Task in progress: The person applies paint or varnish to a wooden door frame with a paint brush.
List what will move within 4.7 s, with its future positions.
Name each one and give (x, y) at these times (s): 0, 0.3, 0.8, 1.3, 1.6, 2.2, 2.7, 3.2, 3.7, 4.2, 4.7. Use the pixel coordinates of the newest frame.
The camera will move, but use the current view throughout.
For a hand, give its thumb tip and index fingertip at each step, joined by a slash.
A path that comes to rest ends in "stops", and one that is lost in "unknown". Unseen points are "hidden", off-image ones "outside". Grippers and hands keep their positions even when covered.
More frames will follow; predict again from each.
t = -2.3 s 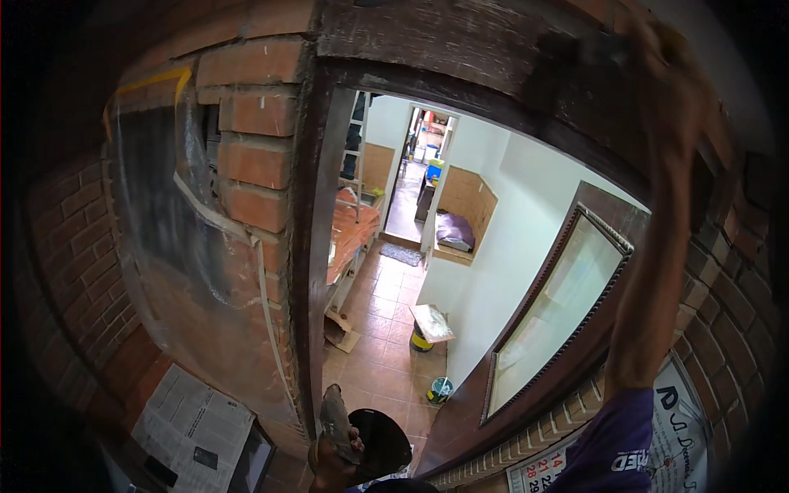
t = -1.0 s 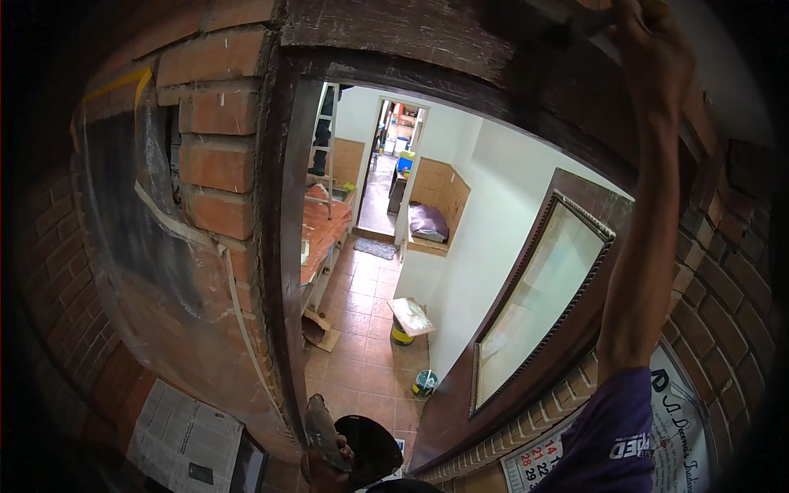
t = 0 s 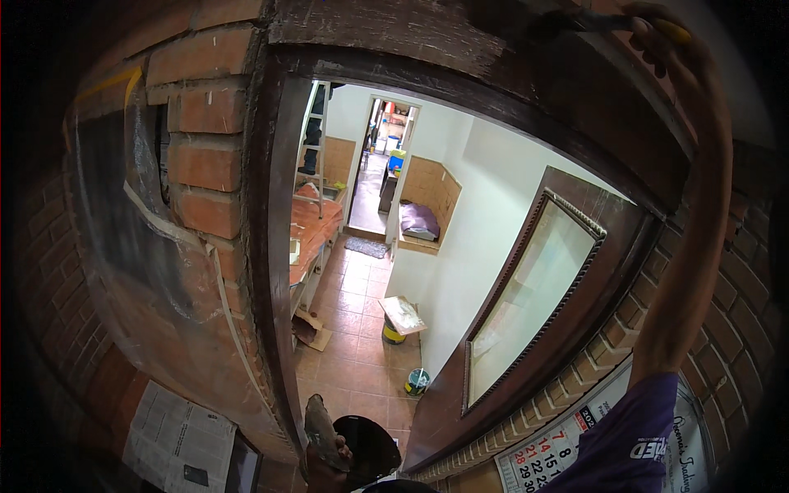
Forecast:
paint brush with yellow-tipped handle: (607, 23) (620, 22) (630, 34) (615, 22) (589, 20) outside outside outside outside hidden hidden
left hand: (306, 442)/(321, 441) (307, 441)/(330, 437) (308, 440)/(332, 439) (309, 444)/(332, 441) (313, 441)/(337, 439) (316, 442)/(337, 440) (309, 445)/(330, 444) (305, 446)/(326, 444) stops
right hand: (644, 26)/(630, 12) (638, 15)/(638, 16) (648, 32)/(643, 28) (631, 22)/(623, 16) (605, 16)/(599, 14) outside outside outside outside outside outside

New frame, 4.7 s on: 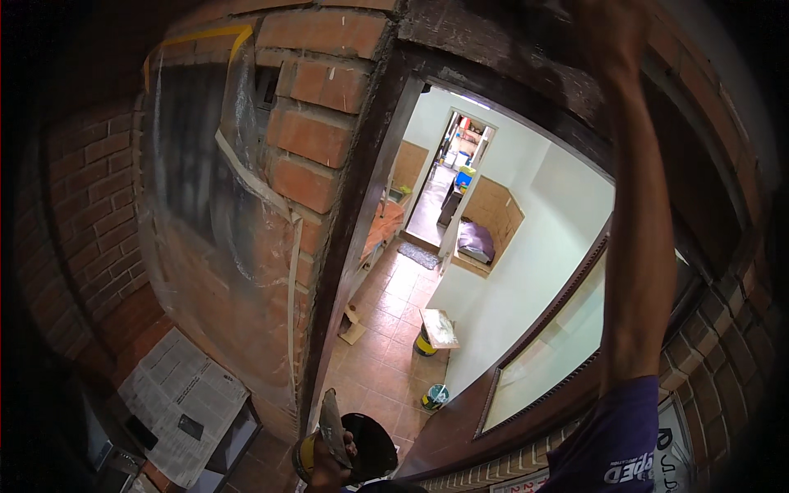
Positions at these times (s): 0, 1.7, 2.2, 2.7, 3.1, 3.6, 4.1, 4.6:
paint brush with yellow-tipped handle: hidden (618, 11) (652, 49) (654, 57) (668, 37) (655, 65) (683, 108) (693, 208)
right hand: outside outside/(642, 12) (668, 39)/(667, 52) (671, 47)/(666, 52) (683, 42)/(677, 48) (661, 62)/(654, 46) (700, 129)/(698, 121) (694, 231)/(704, 224)

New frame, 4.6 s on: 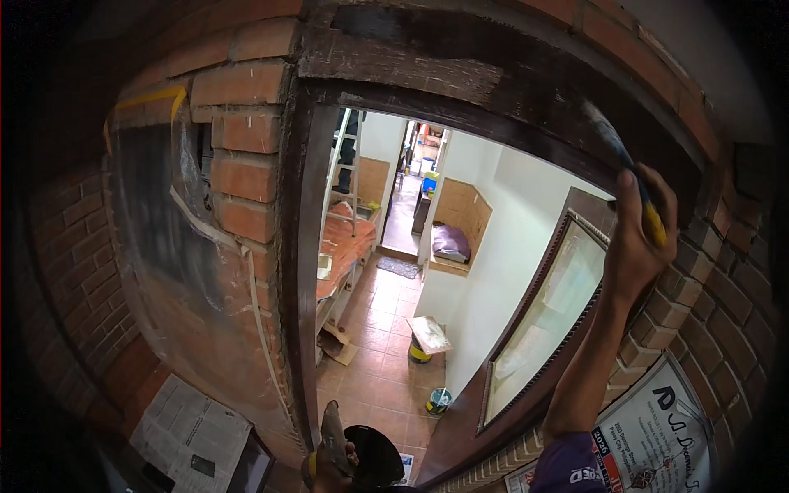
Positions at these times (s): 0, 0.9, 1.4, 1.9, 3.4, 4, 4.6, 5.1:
paint brush with yellow-tipped handle: (620, 155) (511, 103) (577, 86) (588, 212) (467, 419) (478, 423) (508, 398) (488, 413)
paint can with raised lid: (365, 456) (374, 458) (372, 458) (385, 452) (382, 445) (396, 442) (402, 443) (392, 446)
left hand: (319, 445)/(340, 444) (327, 438)/(346, 440) (329, 433)/(345, 436) (334, 429)/(357, 430) (339, 420)/(357, 423) (352, 420)/(374, 422) (368, 424)/(380, 424) (351, 417)/(368, 416)
right hand: (625, 180)/(638, 170) (496, 110)/(513, 102) (566, 84)/(580, 84) (573, 243)/(593, 221) (486, 427)/(480, 420) (507, 424)/(498, 423) (541, 401)/(535, 400) (515, 411)/(509, 410)

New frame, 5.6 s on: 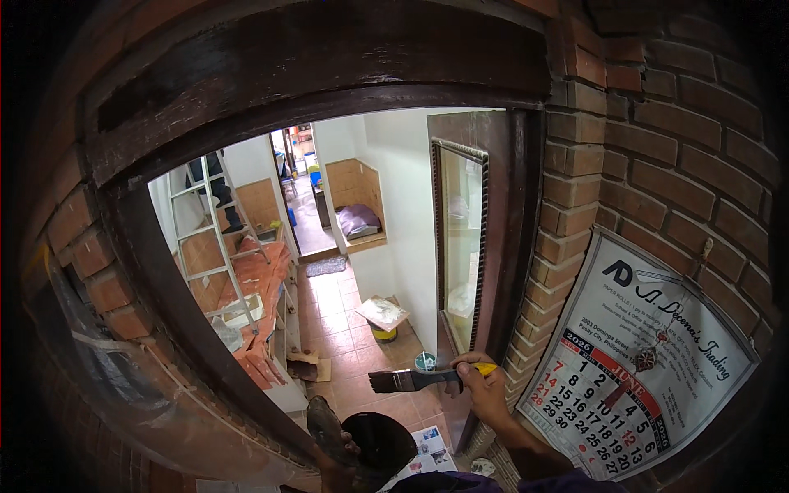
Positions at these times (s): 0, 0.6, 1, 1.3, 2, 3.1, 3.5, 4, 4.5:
paint brush with yellow-tipped handle: (432, 377) (444, 394) (400, 434) (394, 449) (401, 449) (396, 443) (398, 436) (415, 423) (425, 414)
left hand: (310, 439)/(337, 426) (334, 429)/(343, 423) (336, 438)/(352, 433) (340, 441)/(354, 435) (329, 444)/(344, 436) (323, 448)/(338, 441) (319, 450)/(334, 444) stops
right hand: (460, 365)/(454, 365) (463, 387)/(461, 382) (403, 429)/(406, 423) (389, 451)/(393, 446) (398, 442)/(404, 440) (394, 433)/(401, 433) (399, 427)/(403, 426) (421, 410)/(424, 412) (432, 400)/(434, 402)

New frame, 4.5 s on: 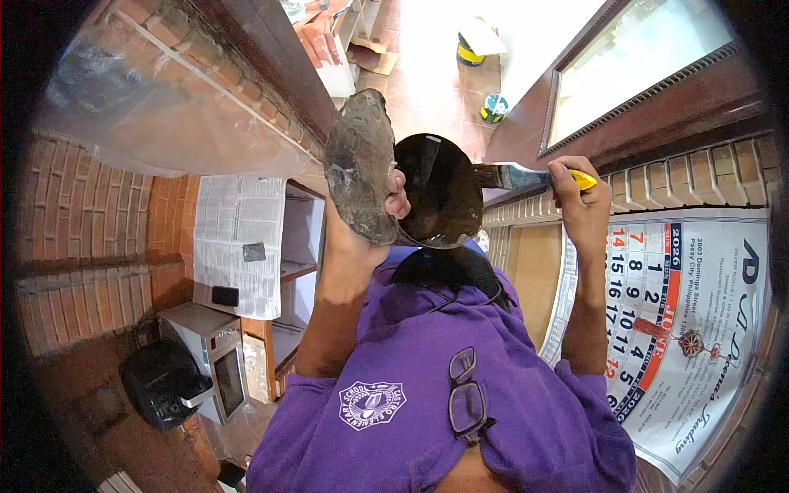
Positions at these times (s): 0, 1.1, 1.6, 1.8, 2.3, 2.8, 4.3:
paint brush with yellow-tipped handle: (533, 177) (598, 103) hidden hidden hidden hidden hidden
paint can with raised lid: (427, 189) (404, 181) (394, 182) (383, 191) (361, 192) (379, 194) (381, 195)
left hand: (357, 165)/(382, 161) (349, 155)/(368, 153) (341, 162)/(357, 161) (333, 173)/(356, 168) (312, 176)/(332, 176) (328, 183)/(353, 179) (327, 182)/(351, 178)
right hand: (556, 166)/(552, 169) (663, 120)/(646, 115) unknown

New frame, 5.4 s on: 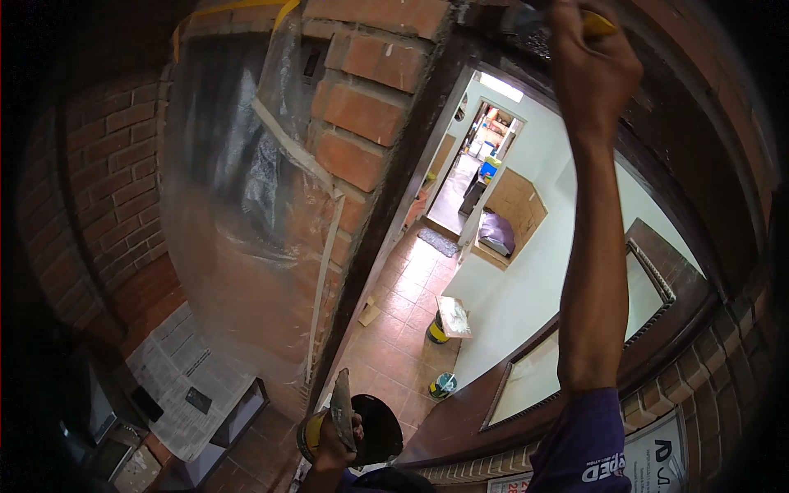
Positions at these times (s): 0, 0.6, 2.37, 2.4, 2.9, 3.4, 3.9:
paint brush with yellow-tipped handle: (549, 17) (548, 6) (644, 90) (645, 87) (665, 117) (731, 172) (600, 26)
paint can with raised lid: (369, 429) (372, 431) (383, 437) (383, 437) (382, 437) (387, 436) (389, 439)
left hand: (332, 407)/(348, 411) (337, 408)/(353, 412) (349, 412)/(365, 418) stops
right hand: outside/(563, 14) outside/(565, 3) (670, 78)/(662, 77) (680, 83)/(669, 80) (687, 109)/(681, 112) (749, 188)/(739, 181) (626, 29)/(625, 37)

